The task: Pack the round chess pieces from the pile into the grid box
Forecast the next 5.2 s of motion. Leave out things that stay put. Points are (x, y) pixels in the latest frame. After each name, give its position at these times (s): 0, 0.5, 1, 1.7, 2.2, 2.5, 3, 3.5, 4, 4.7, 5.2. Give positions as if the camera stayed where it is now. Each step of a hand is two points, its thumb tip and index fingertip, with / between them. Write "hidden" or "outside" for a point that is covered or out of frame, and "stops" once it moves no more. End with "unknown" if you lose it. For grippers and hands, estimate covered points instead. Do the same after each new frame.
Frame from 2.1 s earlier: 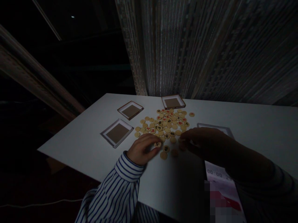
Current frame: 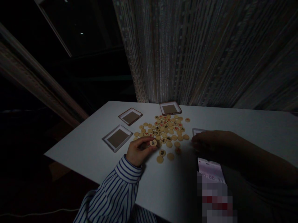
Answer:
round wooden chess piece with black character: (153, 143) (167, 139) (185, 136) (202, 127) (203, 134) (206, 136) (209, 139) (210, 139) (212, 142) (220, 140) (220, 143)
left hand: (157, 147)/(154, 139) (171, 144)/(167, 134) (188, 142)/(183, 131) (208, 132)/(198, 124) (210, 141)/(201, 131) (206, 136)/(203, 132) (210, 138)/(206, 136) (211, 139)/(207, 137) (210, 141)/(210, 140) (197, 139)/(198, 137) (194, 143)/(197, 139)
right hand: (197, 146)/(193, 147) (212, 142)/(206, 142) (214, 140)/(208, 140) (222, 137)/(213, 134) (219, 136)/(212, 137) (219, 136)/(211, 138) (215, 140)/(209, 139) (212, 141)/(209, 140) (213, 145)/(209, 143) (222, 142)/(218, 143) (227, 146)/(221, 146)

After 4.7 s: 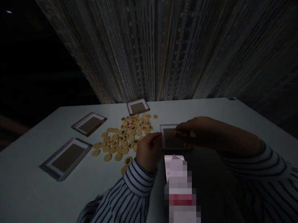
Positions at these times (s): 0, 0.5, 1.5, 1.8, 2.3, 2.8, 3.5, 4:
left hand: (160, 138)/(162, 134) (160, 142)/(163, 136) stops
right hand: (180, 137)/(179, 137) (186, 138)/(182, 139) (184, 143)/(183, 146) (184, 145)/(182, 147) (184, 145)/(181, 148) (185, 144)/(181, 148) (186, 143)/(183, 149) unknown

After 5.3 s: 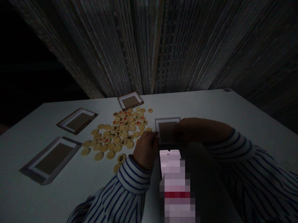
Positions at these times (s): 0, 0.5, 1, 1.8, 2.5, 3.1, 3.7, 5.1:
left hand: (155, 138)/(159, 133) (155, 139)/(158, 133) (155, 139)/(158, 133) (156, 138)/(158, 134) (155, 133)/(157, 138) (153, 136)/(156, 135) (154, 133)/(156, 130) (92, 117)/(96, 118)
right hand: (181, 136)/(177, 142) (182, 127)/(182, 130) (185, 128)/(184, 131) (184, 126)/(184, 129) (181, 125)/(182, 127) (180, 125)/(182, 127) (178, 124)/(179, 126) (146, 118)/(147, 122)

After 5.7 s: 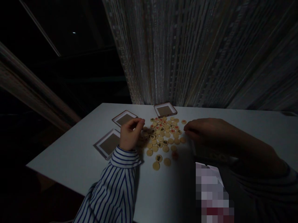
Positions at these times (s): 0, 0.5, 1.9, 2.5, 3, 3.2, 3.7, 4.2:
round wooden chess piece with black character: hidden hidden (144, 137) (145, 157) stops
left hand: (144, 121)/(144, 123) (146, 135)/(147, 131) (143, 140)/(144, 134) (144, 160)/(147, 154) (145, 162)/(147, 156) (145, 163)/(147, 156) (143, 148)/(146, 145) (150, 133)/(152, 130)
right hand: (188, 132)/(186, 135) (174, 134)/(176, 138) (173, 136)/(173, 139) (171, 138)/(171, 140) (171, 138)/(171, 139) (172, 138)/(171, 139) (170, 137)/(170, 140) (158, 136)/(160, 138)

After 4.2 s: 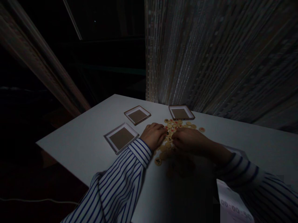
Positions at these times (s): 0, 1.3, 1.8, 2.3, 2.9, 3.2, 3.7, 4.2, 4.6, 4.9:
round wooden chess piece with black character: hidden hidden (171, 136) (173, 132) (176, 136) (174, 133) (177, 134) (192, 134) (207, 139) (212, 140)
left hand: (166, 135)/(168, 132) (165, 137)/(168, 134) (165, 131)/(167, 130) (169, 129)/(170, 128) (176, 135)/(175, 132) (174, 133)/(172, 131) (176, 133)/(174, 130) (193, 136)/(189, 132) (208, 138)/(204, 134) (212, 139)/(210, 135)
right hand: (176, 140)/(176, 142) (173, 141)/(172, 141) (171, 138)/(172, 137) (173, 135)/(173, 130) (178, 139)/(178, 133) (186, 140)/(186, 133) (209, 136)/(204, 135) (230, 134)/(223, 136) (241, 137)/(233, 139) (246, 140)/(239, 142)

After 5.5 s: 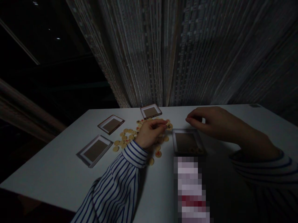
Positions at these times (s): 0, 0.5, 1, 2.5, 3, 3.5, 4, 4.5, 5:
round wooden chess piece with black character: (169, 126) (175, 124) (181, 122) (181, 126) (183, 130) (185, 134) (186, 138) hidden hidden
left hand: (168, 126)/(168, 124) (174, 124)/(175, 122) (179, 121)/(180, 120) (178, 126)/(181, 126) (175, 127)/(177, 128) (173, 135)/(173, 135) (172, 138)/(174, 137) stops
right hand: (188, 120)/(187, 122) (189, 121)/(187, 123) (190, 120)/(188, 122) (182, 129)/(180, 126) (185, 132)/(182, 130) (190, 136)/(187, 136) (191, 140)/(188, 142) (187, 145)/(187, 149) (186, 146)/(184, 150)

